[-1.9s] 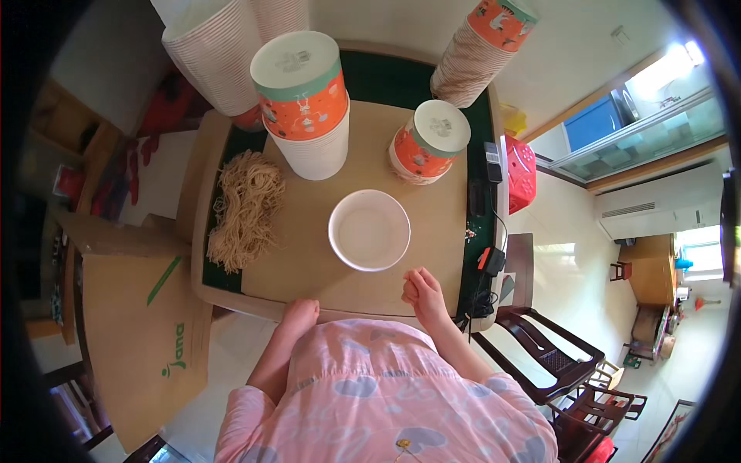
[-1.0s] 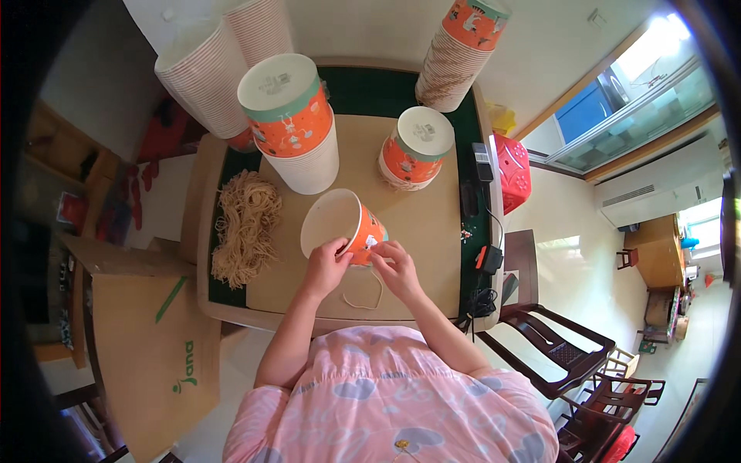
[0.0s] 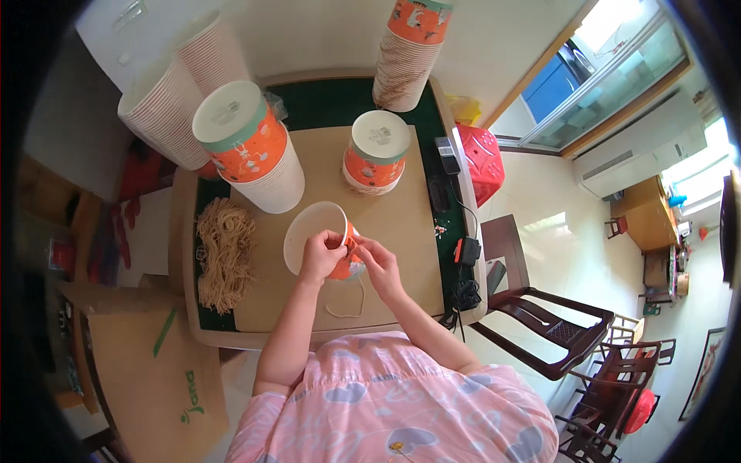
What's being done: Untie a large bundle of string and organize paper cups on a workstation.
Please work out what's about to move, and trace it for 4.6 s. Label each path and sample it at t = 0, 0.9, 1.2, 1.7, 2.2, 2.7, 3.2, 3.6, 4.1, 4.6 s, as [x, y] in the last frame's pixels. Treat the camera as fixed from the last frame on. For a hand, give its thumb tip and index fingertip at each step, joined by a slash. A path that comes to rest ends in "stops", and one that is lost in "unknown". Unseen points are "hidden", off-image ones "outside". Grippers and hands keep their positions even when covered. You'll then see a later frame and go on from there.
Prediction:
orange and white paper cup: [323, 237] [326, 228] [326, 226] [318, 226] [322, 226] [322, 226] [324, 232] [328, 245] [334, 251] [336, 254]
piece of beige string: [360, 308] [362, 304] [363, 303] [357, 301] [360, 301] [359, 301] [360, 300] [357, 294] [357, 295] [371, 270]
left hand: [344, 248]/[344, 241] [349, 243]/[351, 234] [352, 241]/[350, 236] [343, 248]/[348, 239] [340, 249]/[347, 235] [340, 250]/[348, 236] [351, 256]/[357, 245] [361, 255]/[364, 248] [361, 254]/[362, 255] [363, 259]/[364, 257]
right hand: [360, 249]/[354, 244] [368, 242]/[362, 240] [368, 239]/[362, 238] [356, 248]/[354, 250] [356, 248]/[354, 246] [351, 248]/[353, 246] [357, 252]/[356, 248] [369, 256]/[367, 254] [377, 260]/[376, 265] [374, 270]/[368, 272]

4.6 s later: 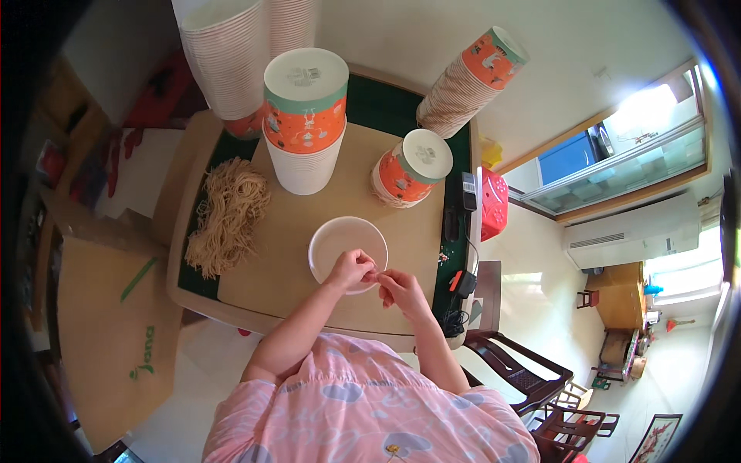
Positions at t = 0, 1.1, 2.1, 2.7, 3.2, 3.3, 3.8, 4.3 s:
piece of beige string: [376, 278] [367, 290] [386, 267] [385, 268] [382, 268] [379, 269] [370, 267] [375, 262]
left hand: [370, 264]/[372, 263] [368, 260]/[367, 245] [379, 264]/[377, 261] stops
right hand: [382, 279]/[375, 279] [376, 263]/[377, 262] [393, 256]/[393, 257] [395, 264]/[398, 271] [390, 269]/[393, 269] [382, 271]/[386, 270] [379, 268]/[382, 266] [379, 265]/[380, 264]

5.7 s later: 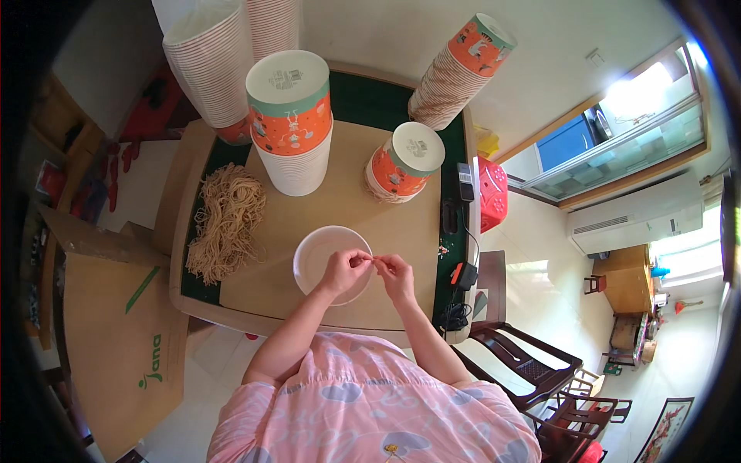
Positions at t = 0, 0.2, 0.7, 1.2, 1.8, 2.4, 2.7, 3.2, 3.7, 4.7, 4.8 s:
piece of beige string: [372, 260] [370, 260] [370, 261] [363, 261] [361, 262] [356, 260] stops
left hand: [369, 262]/[369, 260] [366, 260]/[364, 260] [367, 264]/[364, 262] [354, 261]/[354, 262] [361, 262]/[361, 260] [355, 259]/[354, 251] [353, 260]/[353, 251] [356, 263]/[356, 257] [353, 262]/[355, 260] stops
right hand: [375, 262]/[374, 259] [375, 261]/[373, 260] [374, 261]/[371, 260] [371, 266]/[369, 260] [368, 266]/[368, 261] [363, 266]/[363, 259] [362, 263]/[363, 258] stops

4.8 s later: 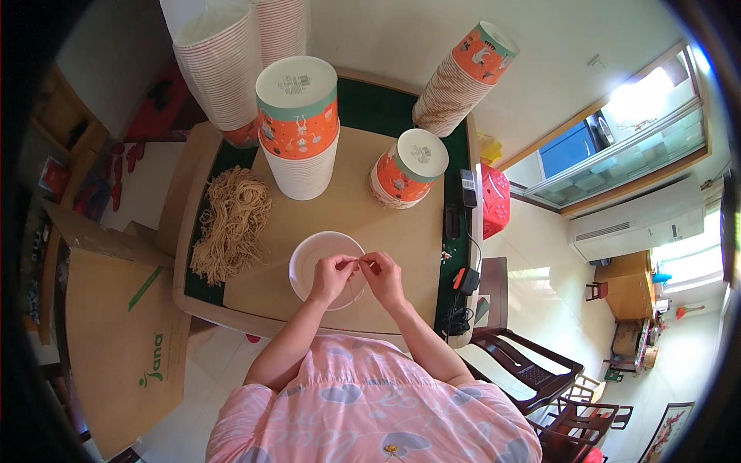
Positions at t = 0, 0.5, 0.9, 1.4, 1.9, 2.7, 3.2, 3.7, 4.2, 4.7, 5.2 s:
orange and white paper cup: [328, 269] [328, 269] [328, 269] [328, 269] [328, 269] [328, 269] [337, 268] [359, 263] [357, 259] stops
piece of beige string: [357, 265] [356, 267] [357, 266] [359, 265] [364, 267] [375, 277] [358, 266] [345, 243] [335, 257] [337, 279] [361, 294]
left hand: [354, 262]/[357, 260] [354, 254]/[357, 258] [354, 252]/[356, 256] [358, 251]/[362, 257] [361, 266]/[364, 268] [383, 294]/[378, 299] [341, 263]/[330, 242] [323, 260]/[315, 265] [327, 274]/[339, 278] [335, 300]/[341, 304] [348, 301]/[351, 292]
right hand: [363, 263]/[364, 260] [364, 262]/[365, 259] [366, 261]/[367, 260] [366, 261]/[367, 260] [370, 265]/[370, 260] [370, 273]/[372, 269] [380, 265]/[380, 264] [376, 230]/[376, 228] [347, 302]/[340, 286] [383, 307]/[374, 303] [384, 301]/[383, 293]

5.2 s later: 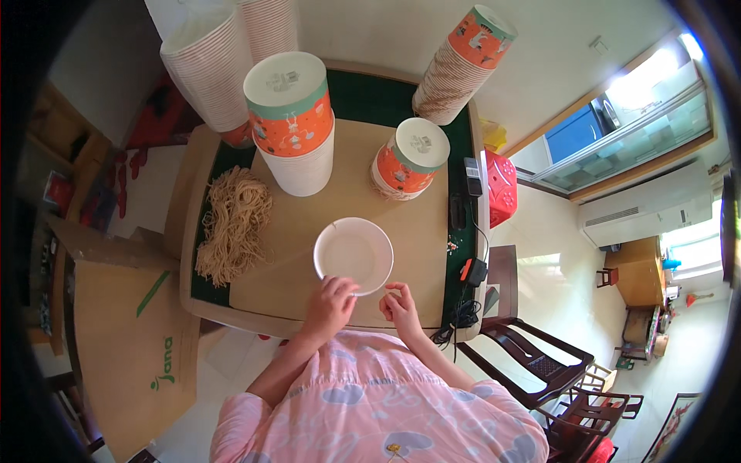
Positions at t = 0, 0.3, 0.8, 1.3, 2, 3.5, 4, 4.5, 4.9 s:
orange and white paper cup: [353, 256] [347, 244] [338, 238] [339, 239] [338, 252] [339, 261] stops
piece of beige string: [365, 289] [357, 291] [318, 240] [318, 239] [318, 258] [317, 267] stops
left hand: [352, 297]/[354, 288] [353, 283]/[358, 277] [350, 263]/[354, 248] [348, 268]/[358, 245] [362, 285]/[372, 264] [370, 271]/[369, 262] [368, 263]/[368, 265] stops
right hand: [388, 296]/[387, 288] [383, 294]/[382, 290] [371, 260]/[372, 259] [371, 260]/[373, 261] [375, 270]/[376, 270] [375, 274]/[378, 264] [376, 270]/[377, 268] [371, 274]/[371, 270] [369, 274]/[370, 271]

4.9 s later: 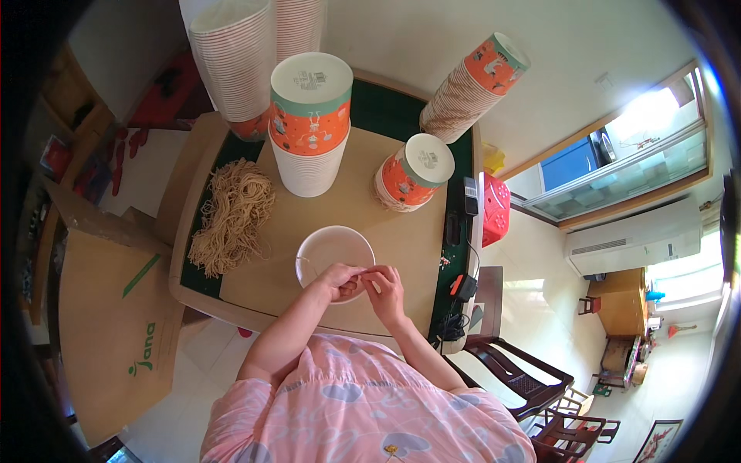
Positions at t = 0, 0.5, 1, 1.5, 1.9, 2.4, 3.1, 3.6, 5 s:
left hand: [366, 267]/[362, 273] [366, 271]/[367, 274] [363, 275]/[365, 276] [364, 275]/[365, 275] [371, 280]/[370, 280] [366, 283]/[364, 282] [364, 280]/[362, 277] stops

